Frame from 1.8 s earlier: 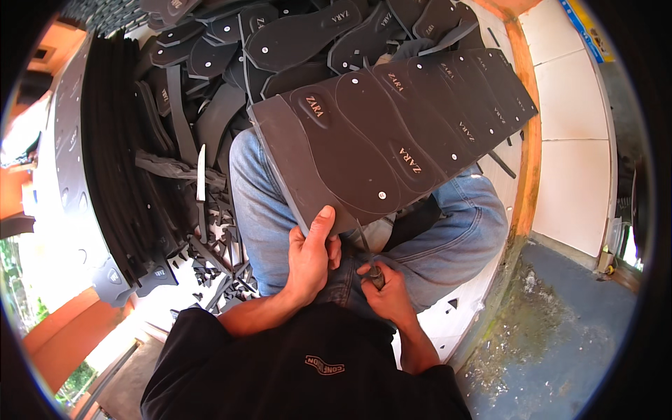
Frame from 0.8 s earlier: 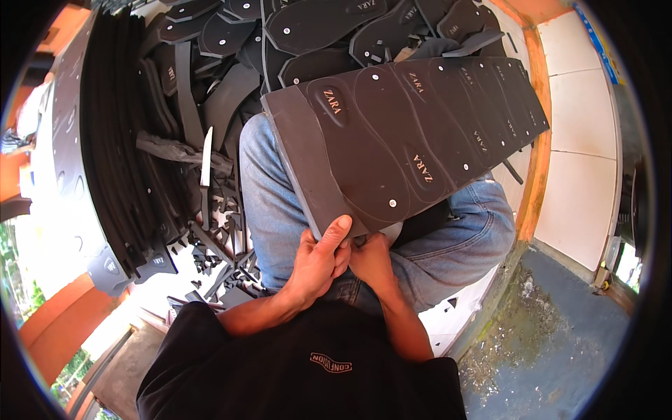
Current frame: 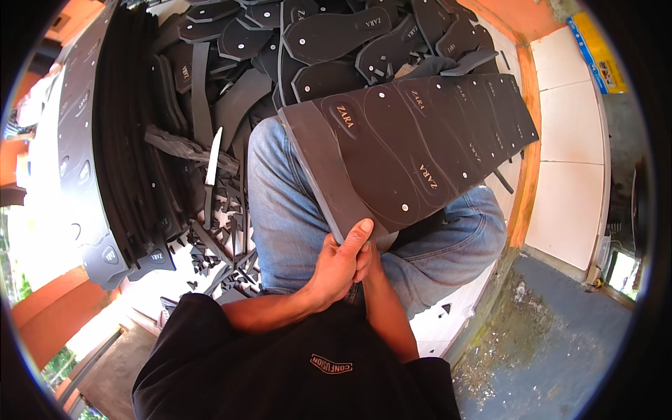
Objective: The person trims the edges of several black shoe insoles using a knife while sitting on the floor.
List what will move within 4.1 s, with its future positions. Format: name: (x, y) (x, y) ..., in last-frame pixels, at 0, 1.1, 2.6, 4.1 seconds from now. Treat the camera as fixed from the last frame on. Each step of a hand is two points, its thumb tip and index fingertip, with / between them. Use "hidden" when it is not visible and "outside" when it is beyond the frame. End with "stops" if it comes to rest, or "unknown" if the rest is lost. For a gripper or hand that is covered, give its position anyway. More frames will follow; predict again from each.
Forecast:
black foam sheet with ZARA insole outlines: (412, 147) (441, 142) stops
knife with worn gray handle: hidden (318, 138) (388, 193) (365, 190)
knife with shiny blade and black handle: (211, 177) (211, 177) (314, 175) (374, 194)
long black foam strip: hidden (177, 221) (200, 180) (200, 180)
left hand: (367, 220)/(362, 246) (225, 252)/(258, 258) (297, 210)/(305, 208) (339, 218)/(335, 198)
right hand: (345, 208)/(344, 206) (295, 176)/(293, 181) (386, 222)/(379, 210) (378, 214)/(365, 227)

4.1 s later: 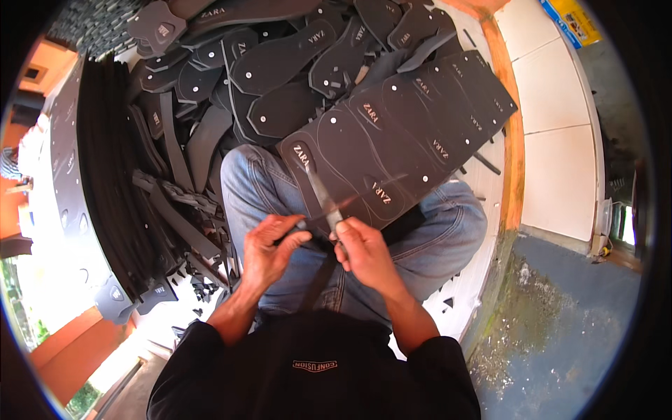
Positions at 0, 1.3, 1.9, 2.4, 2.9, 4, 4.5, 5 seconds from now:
black foam sheet with ZARA insole outlines: (401, 142) (401, 142) (399, 145) (383, 184) (376, 184) (364, 182) (359, 180) (356, 179)
knife with worn gray handle: (327, 205) (421, 223) (406, 244) (376, 293) (370, 296) hidden hidden hidden
knife with shiny blade and black handle: (334, 208) (190, 226) (200, 234) stops
left hand: (306, 235)/(300, 217) (199, 243)/(194, 239) (336, 216)/(337, 212) (314, 247)/(318, 243) (315, 246)/(317, 243) (316, 249)/(322, 249) stops
right hand: (342, 226)/(334, 240) (410, 233)/(408, 221) (387, 267)/(390, 258) (369, 304)/(370, 300) (365, 304)/(363, 298) (348, 271)/(351, 256) (342, 258)/(344, 235) (326, 243)/(331, 221)

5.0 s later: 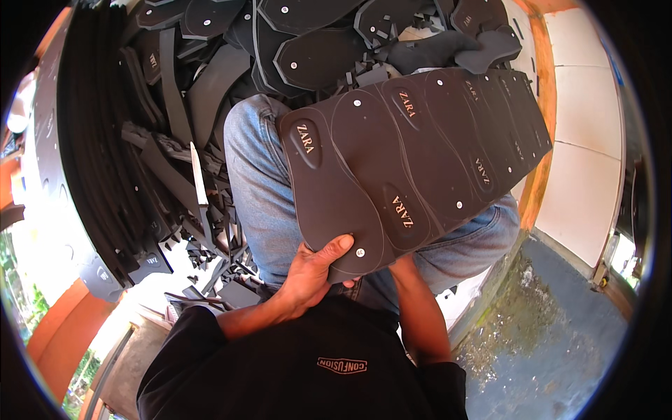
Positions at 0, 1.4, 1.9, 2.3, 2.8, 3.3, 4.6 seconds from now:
black foam sheet with ZARA insole outlines: (416, 163) (467, 142) stops
knife with worn gray handle: hidden (454, 180) (417, 266) (404, 258) (412, 210) (510, 218) (418, 251)
black ZARA insole: hidden (296, 252) (341, 199) (346, 264) (371, 277) (415, 144) (342, 213)
left hand: (347, 235)/(355, 237) (242, 298)/(260, 280) (282, 132)/(291, 124) (364, 198)/(359, 199) (399, 223)/(392, 215) (413, 230)/(420, 207) (308, 157)/(316, 154)
right hand: (352, 221)/(360, 196) (415, 195)/(397, 189) (392, 275)/(395, 281) (397, 264)/(408, 274) (406, 210)/(413, 216) (478, 202)/(470, 220) (386, 270)/(383, 270)

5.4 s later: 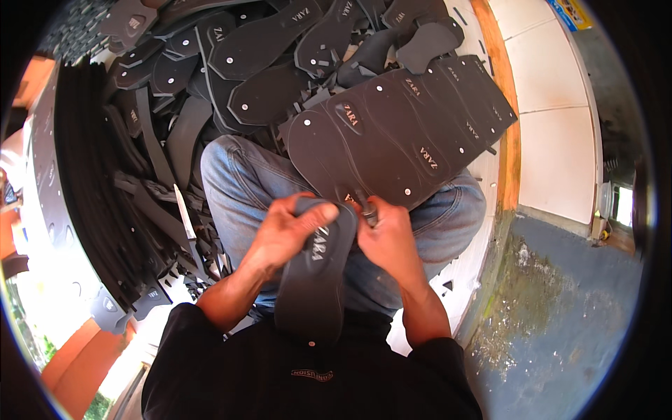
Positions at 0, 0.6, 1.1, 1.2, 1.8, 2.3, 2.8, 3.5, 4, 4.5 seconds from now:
black foam sheet with ZARA insole outlines: (401, 132) (401, 132) (401, 132) (401, 132) (404, 140) (386, 160) (378, 162) (376, 161) (378, 160) (405, 136)
knife with worn gray handle: (366, 208) (399, 258) (377, 232) (387, 213) (415, 251) (379, 280) (370, 265) hidden hidden (302, 138)
black ZARA insole: (315, 273) (317, 197) (308, 209) (302, 192) (126, 80) stops
left hand: (316, 198)/(316, 202) (361, 229)/(362, 217) (348, 249)/(348, 238) (350, 254)/(349, 231) (340, 200)/(340, 203) (319, 214)/(326, 223) (320, 221)/(324, 234) (326, 220)/(331, 240) (331, 220)/(338, 243) (305, 253)/(308, 269)
right hand: (356, 208)/(366, 210) (393, 262)/(402, 277) (374, 239)/(383, 249) (380, 227)/(386, 240) (394, 263)/(397, 267) (377, 294)/(374, 290) (368, 270)/(371, 274) (335, 242)/(335, 225) (332, 222)/(333, 210) (311, 161)/(317, 165)

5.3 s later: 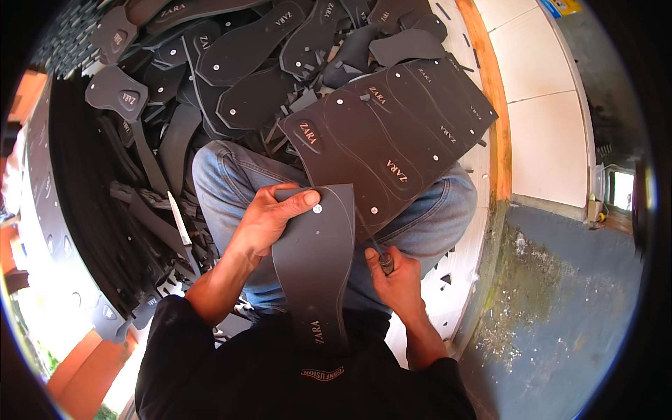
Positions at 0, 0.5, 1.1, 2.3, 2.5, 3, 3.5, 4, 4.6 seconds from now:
knife with worn gray handle: (378, 248) (372, 190) (390, 241) (368, 247) (368, 249) (358, 222) (412, 243) (389, 244) (396, 205)
black ZARA insole: (314, 268) (320, 270) (311, 172) (300, 268) (308, 267) (307, 273) (301, 170) (308, 189) (303, 181)
left hand: (316, 192)/(317, 197) (308, 193)/(308, 196) (349, 197)/(347, 195) (304, 191)/(307, 193) (318, 199)/(319, 201) (326, 211)/(328, 212) (332, 192)/(331, 185) (352, 218)/(351, 212) (340, 204)/(340, 194)
right hand: (370, 250)/(385, 268) (365, 188)/(374, 197) (386, 248)/(396, 259) (354, 252)/(370, 264) (358, 250)/(372, 263) (347, 225)/(361, 233) (397, 237)/(403, 253) (382, 247)/(390, 261) (378, 219)/(383, 230)

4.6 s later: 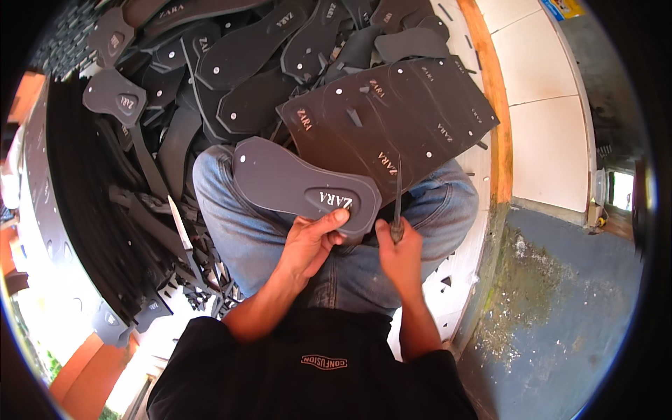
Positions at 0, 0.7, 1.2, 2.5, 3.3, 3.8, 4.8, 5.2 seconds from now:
black foam sheet with ZARA insole outlines: (386, 124) (386, 124) (386, 124) (372, 165) (363, 171) (358, 170) (351, 170) (353, 170)
knife with worn gray handle: (398, 210) (387, 223) (380, 200) (373, 272) (367, 277) (358, 261) hidden hidden
black ZARA insole: (304, 188) (310, 174) (303, 189) hidden hidden hidden hidden hidden
left hand: (342, 211)/(342, 200) (356, 178)/(352, 172) (350, 202)/(346, 191) (315, 222)/(316, 219) (309, 238)/(311, 235) (310, 239)/(313, 242) stops
right hand: (380, 224)/(385, 235) (379, 231)/(385, 242) (372, 212)/(381, 215) (370, 292)/(368, 285) (364, 284)/(362, 285) (350, 263)/(352, 259) (318, 217)/(323, 199) (308, 206)/(313, 191)

